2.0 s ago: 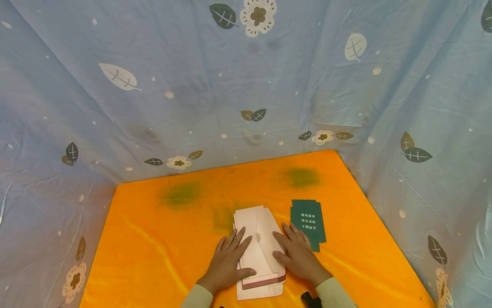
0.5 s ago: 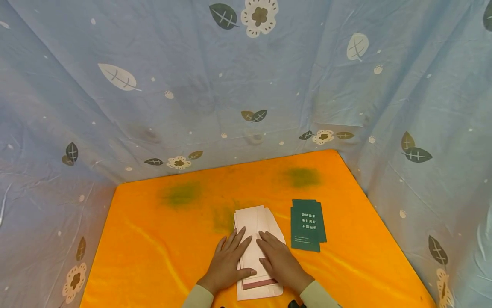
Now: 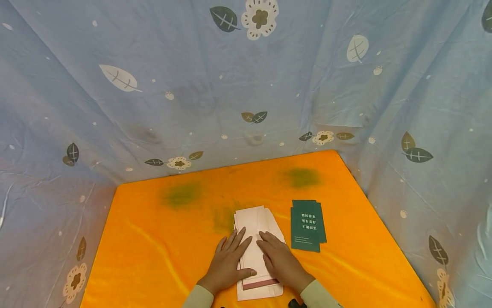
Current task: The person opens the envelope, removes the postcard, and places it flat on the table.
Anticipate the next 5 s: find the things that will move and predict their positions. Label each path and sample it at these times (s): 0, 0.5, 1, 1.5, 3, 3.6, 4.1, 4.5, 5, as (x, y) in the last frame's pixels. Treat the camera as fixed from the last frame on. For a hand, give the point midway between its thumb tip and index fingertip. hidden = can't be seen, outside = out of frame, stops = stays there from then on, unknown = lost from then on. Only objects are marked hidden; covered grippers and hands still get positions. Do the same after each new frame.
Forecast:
right hand: (260, 250) (260, 251) (262, 253) (263, 253) (277, 246) stops

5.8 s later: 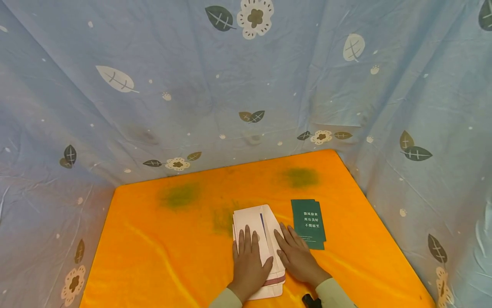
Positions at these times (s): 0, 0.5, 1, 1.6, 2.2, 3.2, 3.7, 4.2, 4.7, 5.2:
left hand: (265, 246) (268, 246) (272, 253) stops
right hand: (277, 242) (277, 242) (277, 242) (277, 243) (279, 242) (275, 232) (274, 233) (275, 230) (271, 231) (266, 232)

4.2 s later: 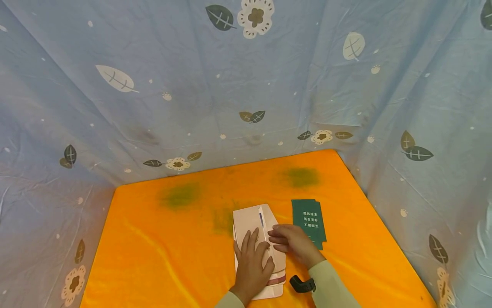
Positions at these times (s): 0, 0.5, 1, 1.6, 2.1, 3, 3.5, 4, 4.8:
blue postcard with white text: (262, 223) (262, 223) (263, 227) (264, 228) (264, 230) (267, 233) (269, 231) (272, 230) (283, 225)
right hand: (276, 230) (271, 231) (266, 232) (265, 234) (267, 234) (273, 232) (276, 230) (282, 227) (297, 223)

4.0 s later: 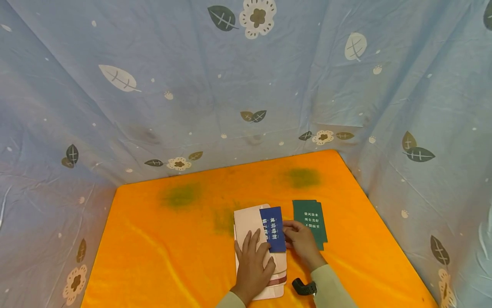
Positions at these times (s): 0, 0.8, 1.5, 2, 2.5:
blue postcard with white text: (273, 229) (284, 225) (299, 223) (304, 223) (306, 223)
right hand: (284, 227) (299, 223) (314, 222) (321, 222) (323, 223)

